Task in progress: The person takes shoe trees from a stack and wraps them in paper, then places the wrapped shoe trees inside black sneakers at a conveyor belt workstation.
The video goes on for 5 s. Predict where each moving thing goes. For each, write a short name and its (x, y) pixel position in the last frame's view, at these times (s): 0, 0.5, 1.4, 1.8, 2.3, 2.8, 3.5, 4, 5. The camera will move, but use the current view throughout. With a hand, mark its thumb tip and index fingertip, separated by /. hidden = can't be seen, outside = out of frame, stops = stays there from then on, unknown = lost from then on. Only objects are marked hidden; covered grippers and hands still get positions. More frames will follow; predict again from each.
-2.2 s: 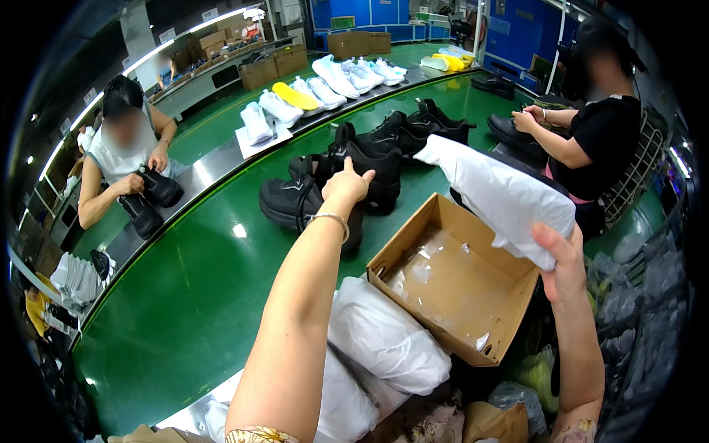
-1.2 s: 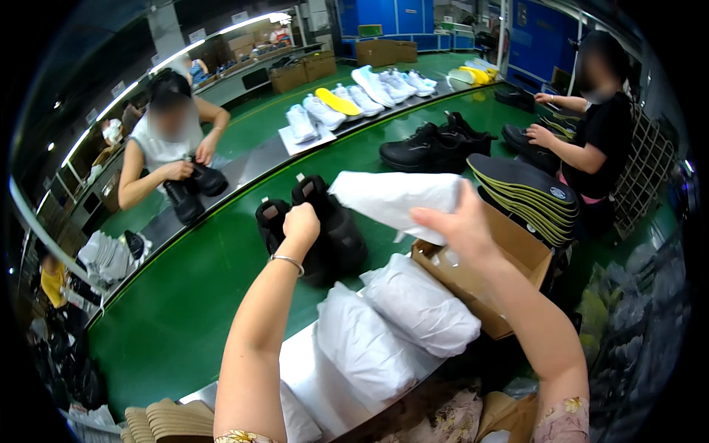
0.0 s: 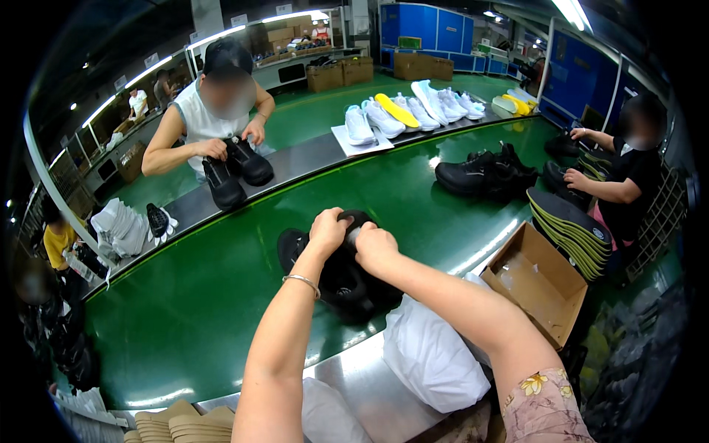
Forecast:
black sneaker: (377, 277) (377, 273) (346, 274) stops
black sneaker: (336, 286) (336, 286) (336, 286) (321, 287) (309, 278) (309, 278) (318, 296) (313, 301) (284, 303)
paper-wrapped shoe tree: (329, 414) (329, 414) (329, 414) (323, 398) (330, 385) (318, 343) (304, 270) (296, 267) (250, 340)
left hand: (352, 218)/(347, 217) (348, 219)/(345, 219) (334, 220)/(315, 196) (298, 304)/(277, 292) (292, 374)/(314, 366) (284, 328)/(300, 324) (288, 244)/(290, 247) (284, 246)/(288, 252) (364, 394)/(330, 379)
right hand: (360, 255)/(372, 233) (358, 245)/(363, 228) (443, 249)/(433, 224) (332, 442)/(357, 414) (348, 433)/(370, 398) (326, 383)/(359, 343) (312, 281)/(313, 253) (305, 291)/(316, 264) (316, 345)/(302, 328)

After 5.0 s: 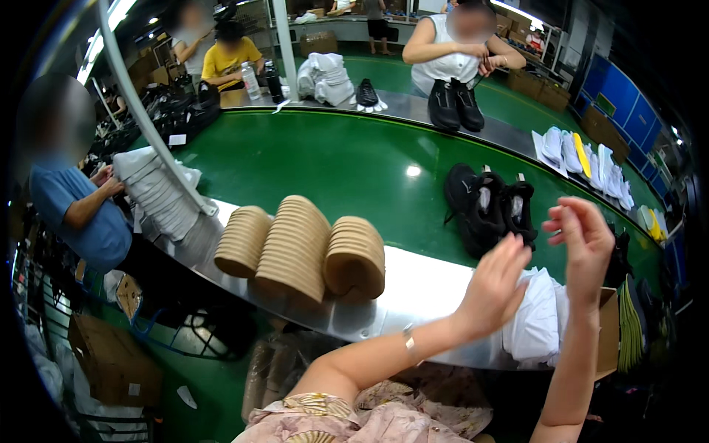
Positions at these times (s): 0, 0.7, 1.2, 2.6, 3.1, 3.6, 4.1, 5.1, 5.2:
brown cardboard shoe tree: (354, 272) (346, 275) (378, 316) (462, 431) (475, 432) (535, 395) (536, 376) (518, 345) (518, 346)
white wrapping paper sheet: hidden hidden hidden outside outside outside (532, 437) (500, 376) (501, 377)
left hand: (523, 281)/(524, 252) (356, 232)/(368, 224) (359, 224)/(363, 207) (474, 413)/(465, 418) (481, 418)/(474, 421) (518, 395)/(518, 394) (510, 379)/(515, 378) (495, 351)/(509, 340) (493, 355)/(507, 346)
right hand: (566, 209)/(560, 200) (364, 249)/(365, 244) (421, 306)/(421, 291) outside outside outside/(536, 442) (568, 439)/(570, 428) (498, 376)/(554, 338) (482, 384)/(552, 335)

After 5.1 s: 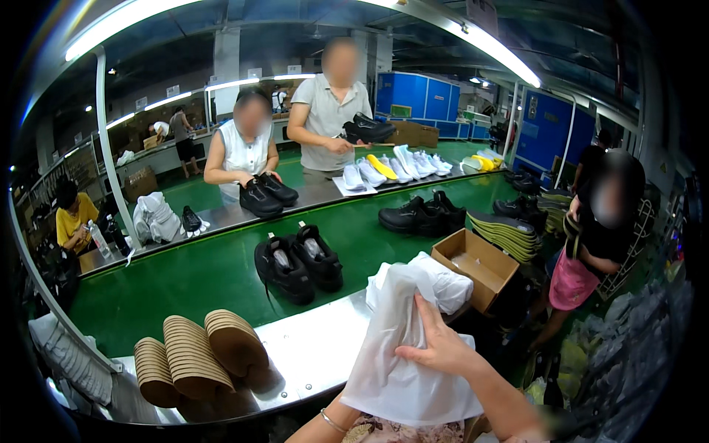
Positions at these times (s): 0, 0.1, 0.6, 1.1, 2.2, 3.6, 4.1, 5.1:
brown cardboard shoe tree: (399, 321) (399, 321) (398, 340) (425, 362) (470, 387) (451, 392) (443, 387) (414, 373)
white wrapping paper sheet: (404, 349) (405, 348) (411, 361) (442, 396) (480, 403) (459, 406) (446, 401) (411, 381)
white wrapping paper sheet: hidden hidden hidden hidden outside outside outside (444, 172)
left hand: (387, 339)/(396, 326) (387, 342)/(398, 330) (370, 343)/(367, 317) (428, 355)/(420, 338) (460, 370)/(465, 385) (449, 407)/(442, 396) (443, 414)/(436, 400) (412, 401)/(418, 384)
right hand: (401, 350)/(422, 295) (394, 364)/(419, 295) (392, 379)/(420, 316) (413, 404)/(433, 353) (487, 406)/(476, 395) outside outside (434, 222)/(429, 200)

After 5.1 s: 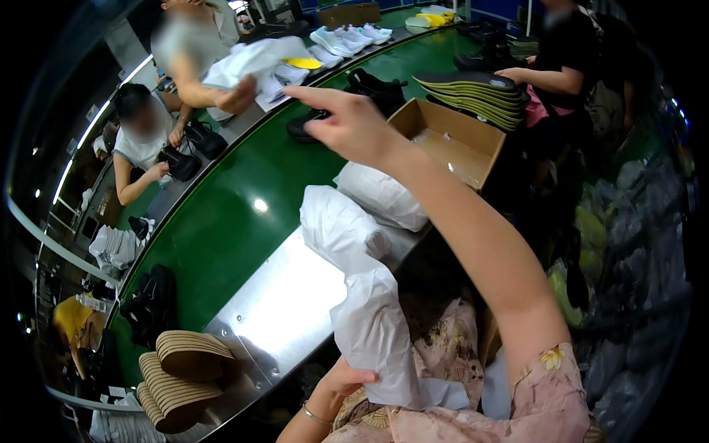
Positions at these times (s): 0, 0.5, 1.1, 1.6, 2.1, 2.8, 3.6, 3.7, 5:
brown cardboard shoe tree: (372, 330) (400, 333) (416, 330) (354, 317) (302, 312) (268, 306) (278, 297) (282, 293) (272, 308)
white wrapping paper sheet: (374, 338) (403, 341) (419, 340) (362, 324) (302, 312) (268, 306) (278, 297) (282, 293) (272, 308)
left hand: (370, 377)/(387, 335) (404, 381)/(404, 341) (421, 385)/(419, 337) (340, 341)/(360, 306) (276, 324)/(309, 286) (257, 334)/(295, 287) (282, 315)/(311, 288) (294, 315)/(314, 293) (156, 437)/(141, 429)
right hand: (317, 127)/(296, 99) (503, 383)/(510, 371) (503, 377)/(506, 371) (428, 404)/(452, 323) (361, 339)/(371, 334) (336, 336)/(330, 309) (315, 350)/(335, 289) (308, 348)/(333, 294) (298, 324)/(304, 292)

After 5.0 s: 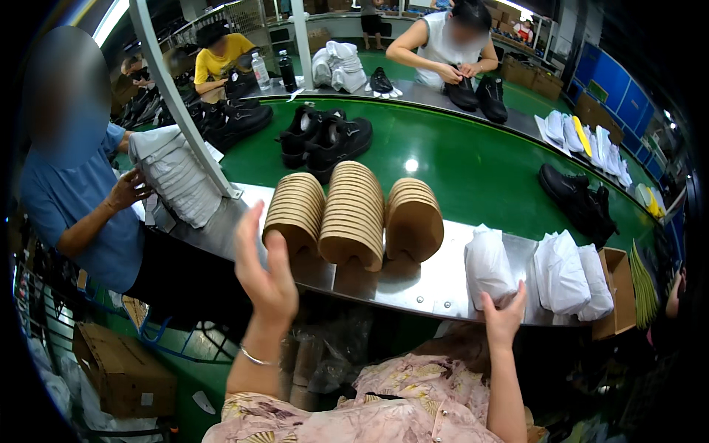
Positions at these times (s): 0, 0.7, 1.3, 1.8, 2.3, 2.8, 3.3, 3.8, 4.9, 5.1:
brown cardboard shoe tree: (290, 237) (267, 240) (264, 302) (501, 382) (514, 397) (510, 387) (516, 390) (540, 353) (545, 328) (542, 328)
white wrapping paper sheet: hidden hidden hidden hidden outside outside outside (554, 421) (536, 363) (532, 369)
left hand: (277, 241)/(263, 211) (294, 203)/(305, 181) (288, 199)/(294, 175) (477, 336)/(483, 349) (509, 366)/(506, 376) (500, 371)/(496, 374) (516, 376)/(507, 379) (527, 365)/(534, 351) (538, 354)/(540, 352) (533, 356)/(534, 352)
right hand: (488, 294)/(518, 282) (292, 224)/(296, 224) (311, 294)/(313, 290) (524, 347)/(539, 331) outside outside outside (554, 437)/(559, 429) (554, 354)/(556, 343) (555, 358)/(558, 348)

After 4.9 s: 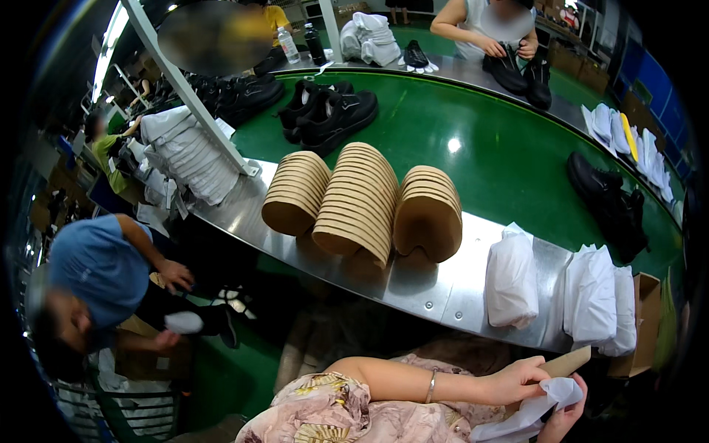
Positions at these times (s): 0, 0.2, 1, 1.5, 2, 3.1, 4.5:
brown cardboard shoe tree: (559, 367) (557, 365) (563, 364) (536, 349) (508, 385) (420, 366) (364, 347)
white wrapping paper sheet: (534, 410) (534, 407) outside (523, 389) (492, 409) (401, 377) (381, 371)
left hand: (544, 392)/(548, 389) (538, 393)/(542, 388) (536, 371)/(560, 344) (519, 360)/(537, 367) (492, 398)/(501, 393) (312, 323)/(298, 313) (334, 441)/(357, 398)
right hand: (562, 392)/(569, 380) (563, 396)/(569, 385) outside (572, 357)/(572, 355) (488, 404)/(527, 368) (414, 405)/(442, 330) (363, 392)/(396, 315)

